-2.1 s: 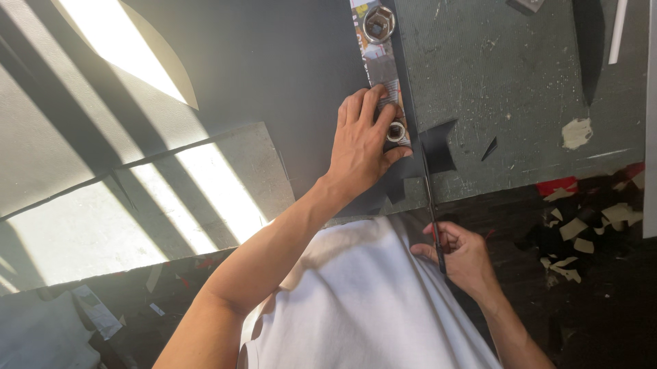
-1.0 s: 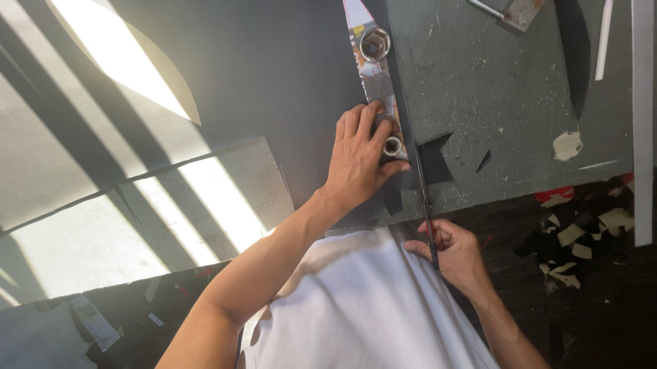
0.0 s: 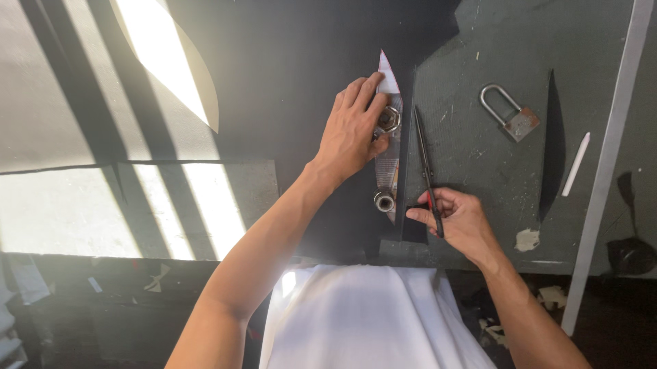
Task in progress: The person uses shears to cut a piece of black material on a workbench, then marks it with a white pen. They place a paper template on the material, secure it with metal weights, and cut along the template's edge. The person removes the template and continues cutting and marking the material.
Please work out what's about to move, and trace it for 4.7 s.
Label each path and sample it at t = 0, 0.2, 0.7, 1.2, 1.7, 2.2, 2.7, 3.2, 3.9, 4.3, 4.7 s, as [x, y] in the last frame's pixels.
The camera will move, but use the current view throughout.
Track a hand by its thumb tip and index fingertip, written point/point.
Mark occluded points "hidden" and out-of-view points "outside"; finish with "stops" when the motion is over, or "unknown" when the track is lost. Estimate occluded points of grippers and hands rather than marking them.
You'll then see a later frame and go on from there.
shears with red and black handles: [428, 176] [427, 176] [432, 177] [432, 173] [430, 164] [431, 154] [431, 146] [432, 133] [430, 110] [425, 97] [428, 95]
left hand: [383, 141]/[387, 96] [390, 148]/[388, 81] [393, 153]/[387, 69] stops
right hand: [411, 214]/[419, 206] [411, 213]/[420, 205] [414, 213]/[424, 202] [413, 212]/[423, 201] [414, 204]/[424, 192] [417, 197]/[425, 184] [417, 188]/[425, 175] [421, 176]/[431, 162] [423, 154]/[430, 142] [423, 146]/[430, 132] [423, 142]/[430, 127]

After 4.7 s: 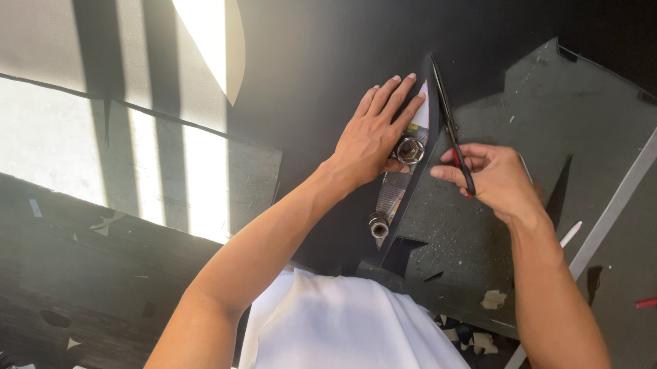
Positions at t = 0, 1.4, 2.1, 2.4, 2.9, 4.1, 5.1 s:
shears with red and black handles: [452, 131] [431, 325] [508, 210] [512, 202] [434, 146] [419, 317] [418, 323]
small metal socket: [379, 228] [396, 256] [398, 258] [402, 249] [405, 261] stops
rusty metal padlock: [529, 176] [529, 176] [529, 176] [529, 211] hidden [426, 212] [426, 212]
small black material scrap: [401, 255] [432, 286] [435, 295] stops
left hand: [398, 176]/[422, 92] [389, 275]/[403, 241] [390, 266]/[394, 238] [392, 258]/[394, 237] [390, 257]/[392, 236] [375, 285]/[364, 270] [376, 286]/[363, 270]
right hand: [434, 174]/[443, 161] [410, 352]/[420, 337] [513, 228]/[532, 200] [491, 236]/[535, 216] [403, 185]/[442, 170] outside/[423, 347] outside/[420, 354]

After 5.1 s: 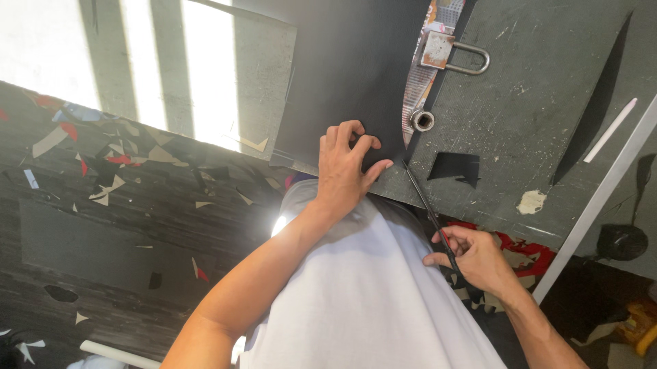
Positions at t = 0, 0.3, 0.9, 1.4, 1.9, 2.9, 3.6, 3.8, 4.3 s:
shears with red and black handles: [432, 217] [427, 214] [421, 210] [414, 204] [405, 198] [395, 181] [398, 175] [399, 175] [396, 166]
left hand: [390, 165]/[376, 145] [389, 166]/[376, 146] [387, 168]/[375, 146] [387, 168]/[374, 148] [385, 169]/[372, 149] [374, 163]/[374, 150] [360, 172]/[383, 157] [363, 175]/[382, 159] [360, 170]/[382, 161]
right hand: [425, 263]/[435, 249] [419, 260]/[429, 244] [408, 253]/[420, 240] [398, 245]/[410, 233] [388, 238]/[400, 228] [372, 220]/[382, 211] [372, 209]/[383, 201] [372, 206]/[383, 199] [370, 198]/[380, 192]

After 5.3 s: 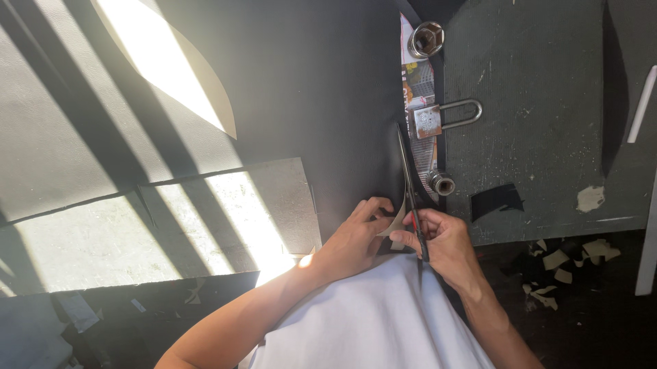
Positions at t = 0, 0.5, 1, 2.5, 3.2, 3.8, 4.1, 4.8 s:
shears with red and black handles: [411, 195] [406, 179] [401, 164] [390, 113] [383, 86] [483, 123] [566, 113] [591, 123]
printed paper template: [421, 103] [421, 103] [421, 103] [421, 103] [421, 103] [421, 103] [421, 103] [402, 103]
small metal socket: [442, 184] [442, 184] [442, 184] [442, 184] [442, 184] [442, 184] [442, 184] [449, 149]
rusty metal padlock: [440, 119] [440, 119] [440, 119] [440, 119] [440, 119] [440, 119] [440, 119] [422, 130]
left hand: [382, 242]/[399, 227] [376, 241]/[394, 229] [374, 242]/[398, 224] [372, 243]/[392, 229] [371, 243]/[393, 230] [383, 244]/[399, 229] [388, 205]/[397, 191] [426, 192]/[392, 142]
right hand: [393, 235]/[401, 224] [386, 219]/[394, 211] [381, 204]/[390, 198] [367, 154]/[377, 158] [361, 124]/[371, 129] [454, 172]/[468, 149] [526, 160]/[587, 117] [441, 152]/[429, 126]

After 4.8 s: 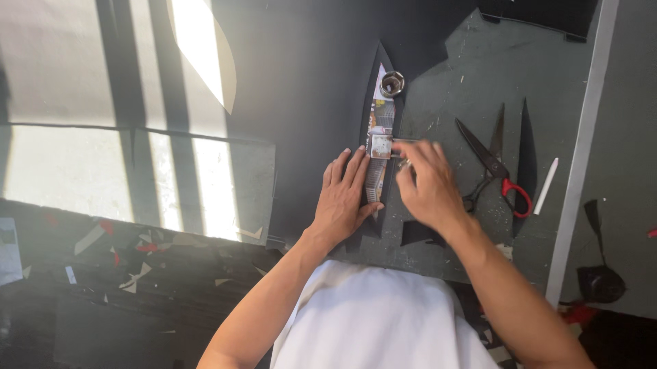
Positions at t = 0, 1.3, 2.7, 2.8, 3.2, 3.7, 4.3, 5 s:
printed paper template: [380, 135] [391, 143] [413, 138] [413, 138] [436, 123] [444, 146] stops
large metal socket: [391, 84] [494, 12] hidden hidden [511, 48] stops
small metal socket: [404, 166] hidden [513, 73] stops
rusty metal padlock: [388, 148] [471, 51] [484, 61] stops
white marking pen: [546, 186] [546, 186] [529, 182] [496, 186] [457, 182] [422, 220] [439, 214] [463, 93]
leaf-shaped black material piece: [378, 141] [386, 149] [397, 166] [391, 164] stops
left hand: [381, 208]/[364, 157] [393, 217]/[376, 171] [397, 206]/[382, 165] [397, 209]/[382, 165] [398, 224]/[382, 165] [404, 228]/[386, 166] stops
right hand: [398, 170]/[394, 147] [455, 73]/[477, 39] [531, 187]/[527, 167] [486, 188]/[488, 169] [443, 179]/[445, 170] [410, 215]/[408, 199] [429, 207]/[426, 190] [430, 124]/[435, 88]

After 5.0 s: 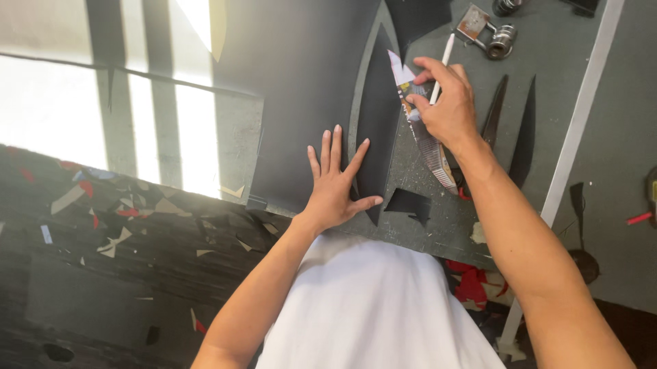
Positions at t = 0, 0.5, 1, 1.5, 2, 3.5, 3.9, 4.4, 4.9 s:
printed paper template: [421, 123] [432, 109] [506, 84] [516, 72] [519, 66] [448, 100] stops
white marking pen: [442, 69] [478, 77] [611, 42] [641, 33] [641, 40] [412, 170] [393, 180] [405, 191] [403, 161]
left hand: [379, 203]/[364, 142] [411, 147]/[390, 105] [446, 182]/[454, 170] [429, 163]/[438, 160] [409, 153]/[419, 148] [379, 200]/[372, 141] [377, 205]/[372, 140] [376, 207]/[371, 139] [374, 207]/[369, 135]
right hand: [409, 100]/[416, 61] [435, 89]/[454, 53] [554, 41]/[586, 6] [572, 40]/[609, 6] [575, 43]/[609, 12] [408, 164]/[397, 153] [387, 183]/[379, 171] [394, 187]/[389, 180] [396, 160]/[392, 152]

